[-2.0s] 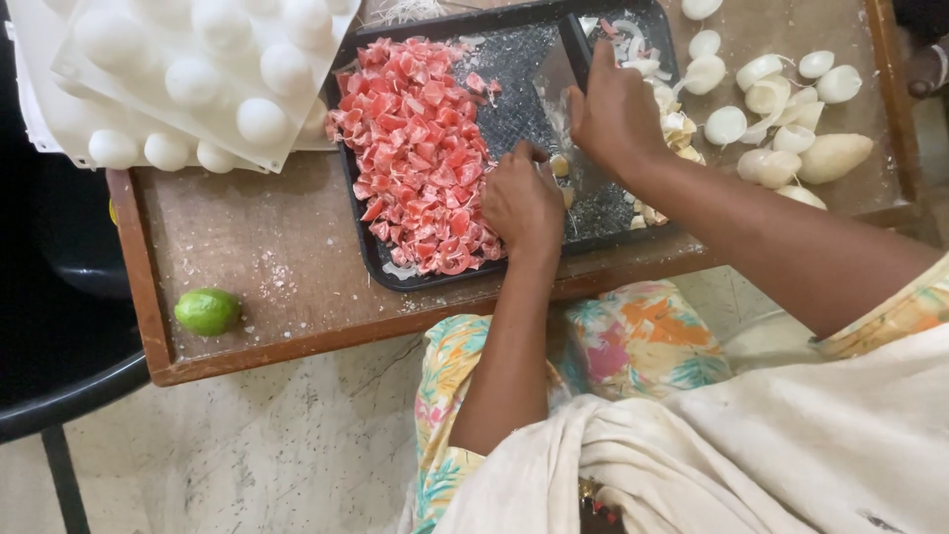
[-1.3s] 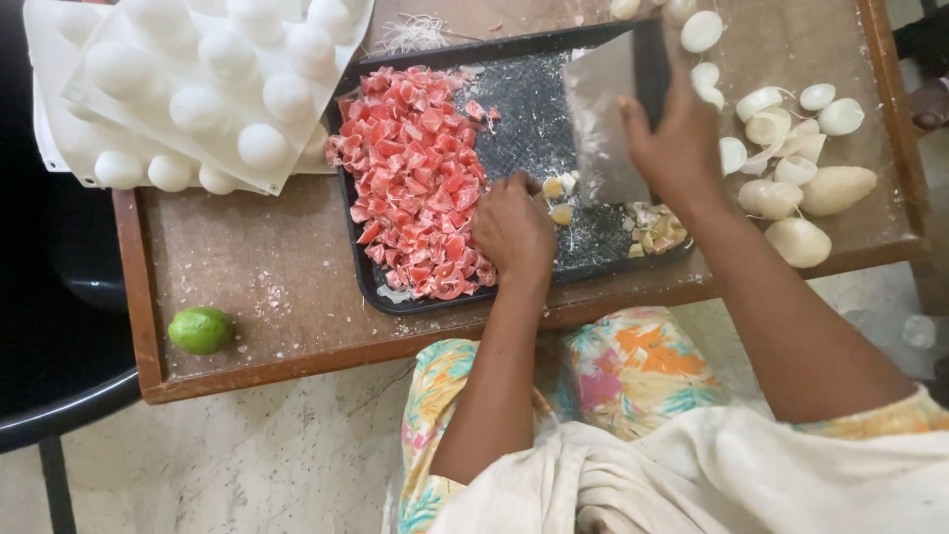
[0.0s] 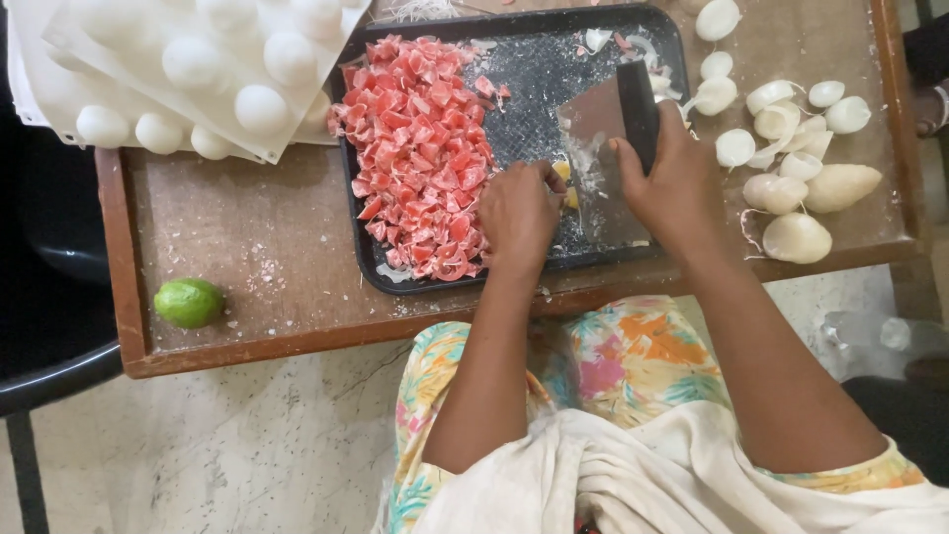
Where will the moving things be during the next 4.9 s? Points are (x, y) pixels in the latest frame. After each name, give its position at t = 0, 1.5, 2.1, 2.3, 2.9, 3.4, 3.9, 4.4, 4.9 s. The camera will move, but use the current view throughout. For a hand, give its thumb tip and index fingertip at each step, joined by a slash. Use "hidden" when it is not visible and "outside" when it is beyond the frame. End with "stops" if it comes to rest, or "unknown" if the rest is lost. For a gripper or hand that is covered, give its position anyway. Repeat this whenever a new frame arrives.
metal bench scraper with black handle: (608, 148) (590, 149) (586, 141) (589, 141) (565, 121) (684, 118) (583, 159) (669, 140) (607, 135)
small yellowish wax piece: (560, 172) (556, 183) (566, 181) (568, 180) (570, 172) (572, 165) (498, 152) (558, 178) (557, 184)
left hand: (562, 199)/(555, 193) (545, 192)/(547, 191) (557, 192)/(557, 190) (555, 191)/(556, 189) (556, 189)/(551, 189) (573, 163)/(558, 170) (510, 149)/(496, 125) (565, 188)/(557, 161) (557, 193)/(542, 174)
right hand: (616, 144)/(648, 125) (596, 162)/(633, 136) (601, 159)/(633, 132) (600, 161)/(632, 138) (579, 145)/(606, 118) (689, 107)/(721, 89) (596, 149)/(624, 127) (679, 127)/(707, 111) (617, 136)/(650, 119)

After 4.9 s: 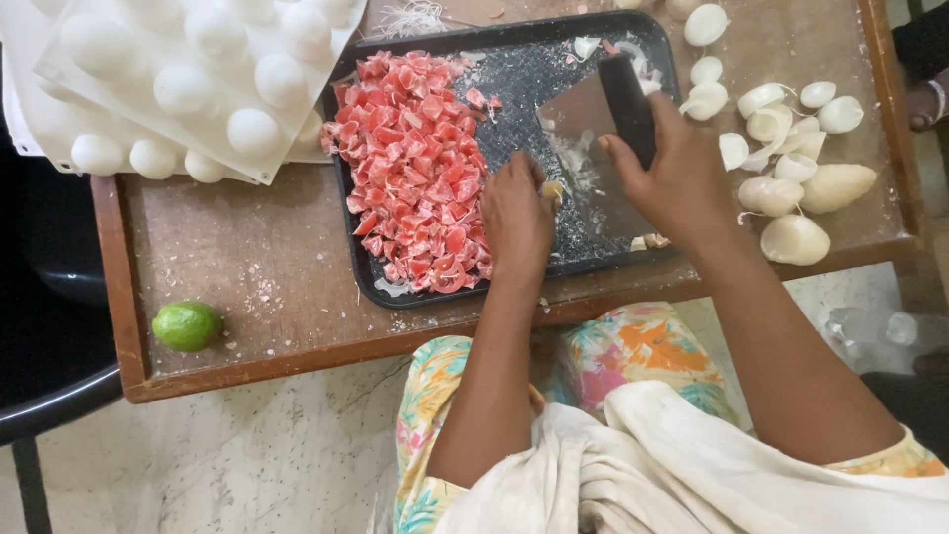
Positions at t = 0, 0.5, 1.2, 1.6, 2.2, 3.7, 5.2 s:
metal bench scraper with black handle: (598, 141) (571, 140) (568, 148) (568, 136) (564, 133) (570, 128) (633, 162)
left hand: (552, 200)/(536, 181) (549, 194)/(531, 181) (539, 187)/(518, 174) (537, 192)/(520, 178) (543, 192)/(520, 179) (539, 184)/(528, 168) (558, 188)/(550, 184)
right hand: (608, 141)/(639, 123) (580, 149)/(613, 126) (585, 162)/(612, 130) (583, 151)/(612, 118) (576, 148)/(606, 123) (580, 146)/(607, 122) (645, 147)/(666, 127)

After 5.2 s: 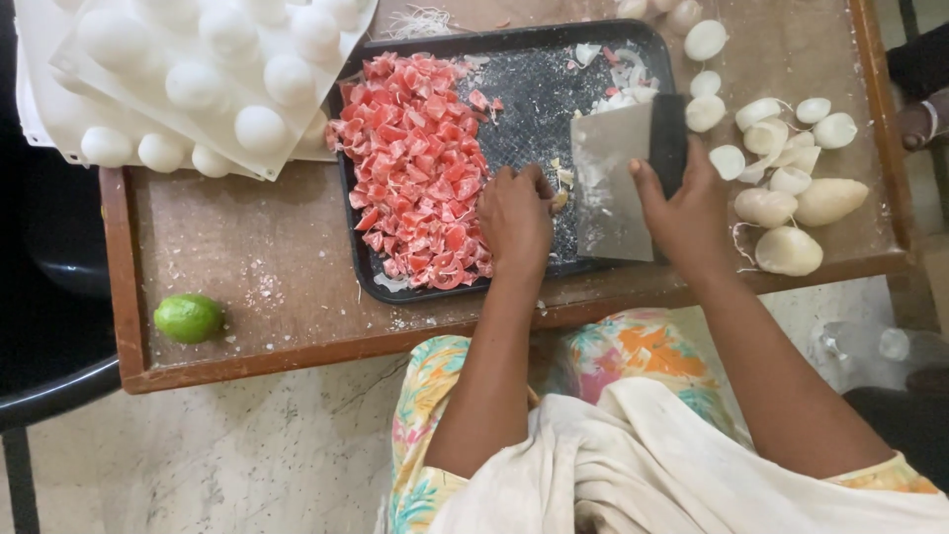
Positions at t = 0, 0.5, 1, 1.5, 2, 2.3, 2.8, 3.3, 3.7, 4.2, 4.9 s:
metal bench scraper with black handle: (623, 178) (587, 166) (589, 171) (553, 155) (568, 163) (633, 150) (604, 155) (576, 157) (565, 156) (580, 155) (594, 154)
small yellowish wax piece: (558, 197) (560, 200) (568, 200) (533, 177) (495, 151) (515, 157) (544, 195) (550, 195) (553, 196) (572, 195) (572, 195)
left hand: (549, 199)/(542, 195) (541, 199)/(540, 194) (533, 193)/(534, 188) (549, 195)/(520, 167) (497, 158)/(487, 130) (513, 167)/(522, 147) (533, 194)/(535, 162) (539, 191)/(517, 166) (530, 189)/(513, 166) (556, 16)/(554, 9) (574, 66)/(557, 22)
right hand: (634, 163)/(655, 145) (598, 170)/(632, 146) (602, 182)/(633, 153) (571, 171)/(589, 127) (578, 171)/(610, 145) (642, 144)/(671, 115) (612, 152)/(642, 133) (588, 161)/(620, 141) (581, 168)/(609, 132) (580, 173)/(605, 142) (589, 174)/(608, 138)

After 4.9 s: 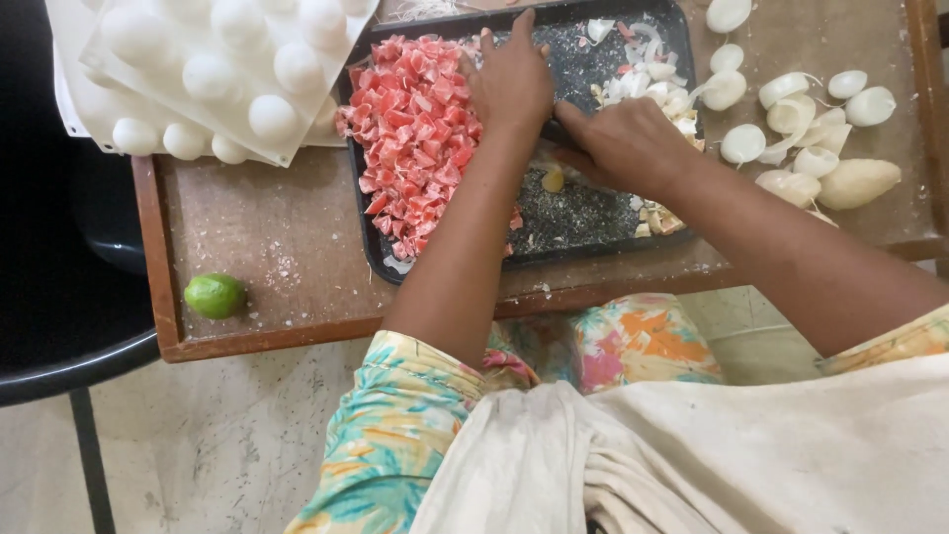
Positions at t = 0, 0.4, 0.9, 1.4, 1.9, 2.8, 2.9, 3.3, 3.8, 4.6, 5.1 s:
metal bench scraper with black handle: (558, 133) (552, 156) (594, 112) (568, 109) (562, 110) (543, 113) (552, 109) (558, 116) (549, 116) (697, 178) (729, 228)
left hand: (545, 50)/(527, 9) (513, 38)/(506, 3) (533, 190)/(524, 155) (540, 176)/(538, 161) (540, 177)/(535, 166) (486, 90)/(467, 48) (522, 63)/(514, 20) (549, 64)/(564, 46) (533, 66)/(535, 30) (562, 240)/(548, 237) (533, 298)/(519, 289)
right hand: (554, 154)/(570, 117) (558, 170)/(577, 148) (603, 129)/(642, 93) (579, 115)/(608, 77) (570, 115)/(603, 85) (559, 129)/(583, 92) (555, 131)/(581, 97) (552, 131)/(573, 104) (548, 133)/(566, 112) (713, 176)/(724, 148) (729, 237)/(744, 218)

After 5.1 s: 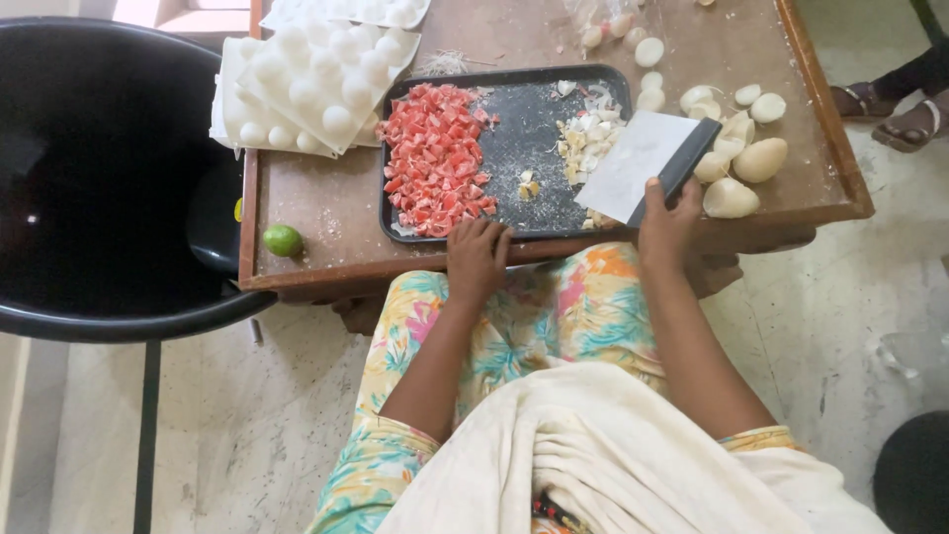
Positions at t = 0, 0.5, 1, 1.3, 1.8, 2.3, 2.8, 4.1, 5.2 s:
metal bench scraper with black handle: (647, 168) (516, 94) (571, 95) (591, 40) (562, 79) (567, 112) stops
left hand: (507, 234)/(498, 231) (376, 176)/(335, 186) (382, 167)/(344, 174) (383, 168)/(348, 175) (385, 168)/(350, 173) (382, 172)/(350, 172) (453, 188)/(411, 160) (467, 238)/(468, 230) (494, 264)/(488, 253)
right hand: (652, 181)/(664, 171) (525, 125)/(542, 96) (585, 109)/(603, 90) (604, 61)/(619, 44) (578, 87)/(593, 80) (619, 123)/(639, 101) (578, 251)/(580, 251) (426, 477)/(390, 446) (407, 463)/(379, 404)

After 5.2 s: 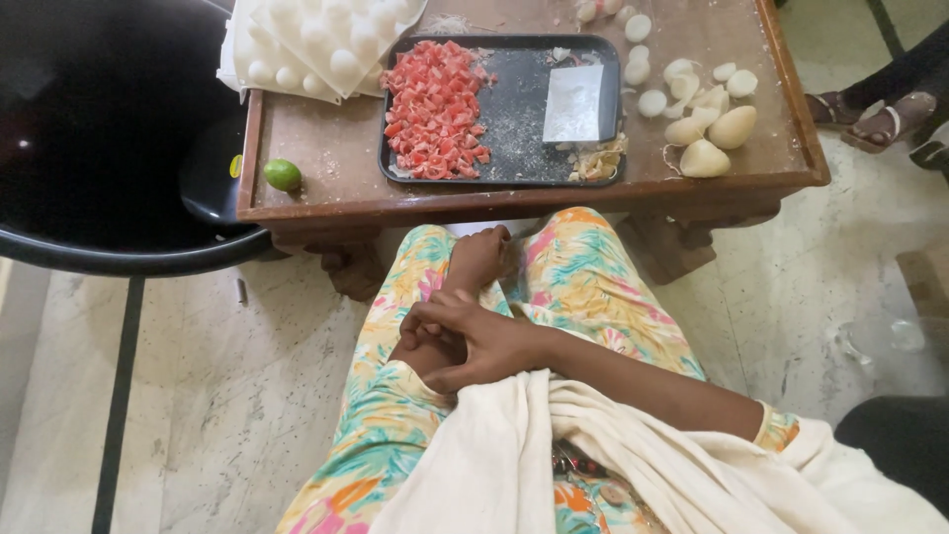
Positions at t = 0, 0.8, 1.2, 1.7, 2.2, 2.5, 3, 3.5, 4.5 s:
metal bench scraper with black handle: (580, 102) (580, 102) (580, 102) (580, 102) (580, 102) (580, 102) (580, 102) (580, 102) (583, 163)
black rectangular tray: (503, 110) (503, 110) (503, 110) (503, 110) (503, 110) (503, 110) (503, 110) (507, 131) (506, 181)
left hand: (509, 248)/(504, 238) (509, 248)/(503, 244) (510, 250)/(505, 245) (511, 248)/(505, 245) (516, 249)/(521, 229) (481, 207)/(472, 176) (471, 204)/(471, 188) (474, 197)/(473, 196) (469, 254)/(472, 252)
right hand: (435, 392)/(408, 339) (461, 404)/(415, 335) (454, 398)/(409, 333) (450, 390)/(408, 331) (502, 279)/(495, 275) (542, 227)/(542, 210) (565, 218)/(560, 192) (561, 213)/(562, 204) (579, 266)/(569, 247)

